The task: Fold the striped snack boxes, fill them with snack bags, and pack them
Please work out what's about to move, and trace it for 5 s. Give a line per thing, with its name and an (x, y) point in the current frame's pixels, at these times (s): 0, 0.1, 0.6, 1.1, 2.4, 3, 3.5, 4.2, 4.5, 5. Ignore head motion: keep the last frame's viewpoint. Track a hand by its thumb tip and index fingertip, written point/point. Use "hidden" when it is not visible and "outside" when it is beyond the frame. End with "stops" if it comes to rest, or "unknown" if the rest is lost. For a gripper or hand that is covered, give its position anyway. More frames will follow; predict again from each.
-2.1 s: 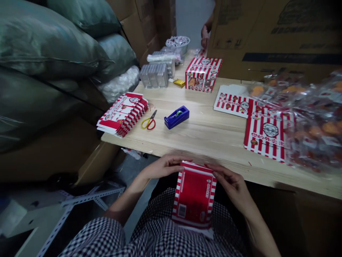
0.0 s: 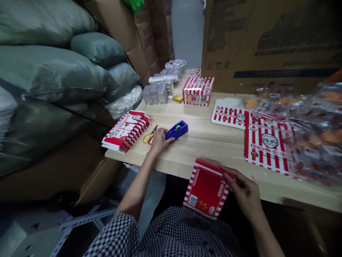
red and white striped snack box: (206, 188) (203, 188) (202, 187) (207, 175) (211, 179) (216, 165) (223, 158) (224, 155) (237, 165) (209, 158)
left hand: (174, 139)/(169, 133) (175, 135)/(169, 134) (168, 135)/(166, 138) (184, 156)/(185, 155) (209, 171)/(209, 163) (214, 155)/(218, 155) (217, 160)/(222, 153) (210, 155)/(216, 149) (226, 167)/(242, 164) (208, 149)/(211, 145)
right hand: (224, 176)/(221, 170) (221, 176)/(218, 169) (222, 173)/(219, 166) (225, 181)/(218, 169) (237, 166)/(237, 162) (246, 156)/(245, 153) (243, 166)/(247, 157) (241, 174)/(243, 165) (264, 175)/(267, 173) (232, 169)/(231, 166)

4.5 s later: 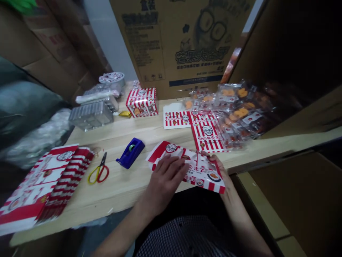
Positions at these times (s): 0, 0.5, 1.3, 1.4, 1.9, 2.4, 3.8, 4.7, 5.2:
red and white striped snack box: (190, 167) (169, 168) (168, 168) (168, 169) (164, 177) (164, 170) (171, 172) (172, 173) (172, 175)
clear snack bag with orange snacks: (239, 121) (239, 121) (241, 120) (241, 120) (191, 144) (112, 205) (129, 186) (134, 185) (133, 188)
left hand: (180, 175)/(189, 167) (166, 160)/(169, 154) (162, 159)/(163, 152) (163, 159)/(164, 152) (160, 164)/(145, 143) (97, 214)/(100, 206) (122, 185)/(119, 186) (129, 179)/(130, 174) (127, 184)/(129, 174)
right hand: (208, 166)/(210, 162) (189, 170)/(189, 166) (251, 121)/(251, 117) (258, 117)/(255, 114) (209, 154)/(205, 147) (170, 188)/(161, 159) (171, 186)/(161, 162) (171, 189)/(162, 165) (172, 190)/(160, 168)

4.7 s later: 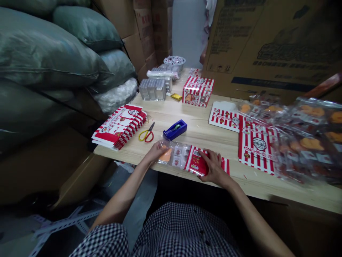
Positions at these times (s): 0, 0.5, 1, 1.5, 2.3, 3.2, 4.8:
red and white striped snack box: (207, 163) (208, 165) (207, 164) (206, 166) (204, 165) (218, 164) (215, 211)
clear snack bag with orange snacks: (174, 155) (174, 157) (173, 157) (170, 156) (183, 157) (218, 154) hidden
left hand: (172, 149)/(171, 145) (171, 151)/(171, 144) (171, 152)/(174, 145) (169, 149)/(170, 143) (175, 152)/(175, 149) (207, 164)/(210, 151) (205, 186)/(208, 175)
right hand: (200, 176)/(199, 152) (201, 178)/(198, 154) (201, 176)/(200, 153) (201, 178)/(197, 155) (198, 177)/(196, 154) (210, 167)/(244, 152) (224, 183)/(217, 173)

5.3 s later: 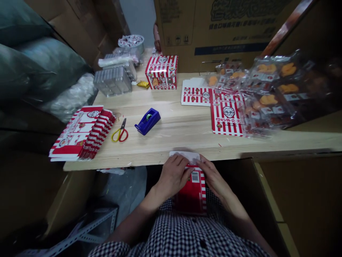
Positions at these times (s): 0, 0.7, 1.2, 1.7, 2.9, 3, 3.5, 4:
left hand: (192, 170)/(192, 166) (174, 163)/(174, 158) (171, 161)/(173, 165) (173, 161)/(175, 165) (173, 164)/(176, 161) (174, 164)/(177, 163) (180, 161)/(182, 158) (181, 163)/(182, 161)
right hand: (199, 161)/(193, 154) (198, 158)/(195, 150) (196, 164)/(191, 157) (195, 162)/(189, 161) (195, 161)/(194, 159) (195, 163)/(193, 162) (191, 161)/(187, 158) (191, 161)/(187, 159)

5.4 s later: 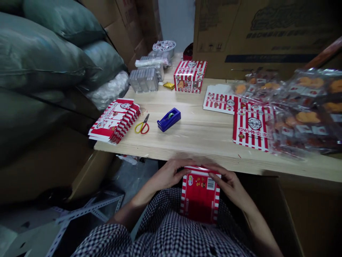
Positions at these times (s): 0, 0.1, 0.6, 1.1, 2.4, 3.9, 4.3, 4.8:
red and white striped snack box: (200, 195) (200, 194) (200, 193) (201, 191) (201, 194) (201, 192) (202, 164) (200, 174)
left hand: (192, 170)/(200, 163) (192, 170)/(200, 164) (190, 170)/(194, 164) (190, 165)/(195, 161) (192, 167)/(196, 164) (189, 168)/(192, 165) (167, 129)/(163, 122) (163, 119)/(160, 123)
right hand: (211, 174)/(204, 165) (210, 174)/(204, 165) (209, 172)/(203, 165) (210, 172)/(204, 164) (206, 171)/(200, 166) (207, 169)/(199, 165) (220, 157)/(217, 149) (221, 158)/(217, 150)

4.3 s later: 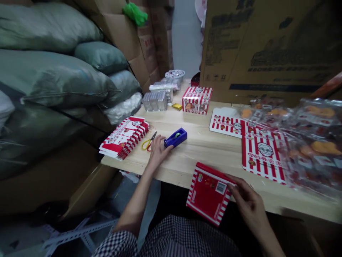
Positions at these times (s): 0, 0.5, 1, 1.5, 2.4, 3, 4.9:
red and white striped snack box: (209, 193) (207, 206) (208, 189) (201, 214) (198, 213) (207, 175) hidden
left hand: (174, 149)/(170, 142) (171, 139)/(168, 142) (167, 148)/(167, 149) (193, 191)/(193, 191) (193, 195)/(183, 181) (189, 203)/(202, 199) (156, 149)/(156, 141)
right hand: (230, 187)/(225, 177) (230, 188)/(226, 177) (233, 184)/(230, 174) (208, 203)/(210, 202) (201, 202)/(192, 194) (261, 201)/(239, 184) unknown

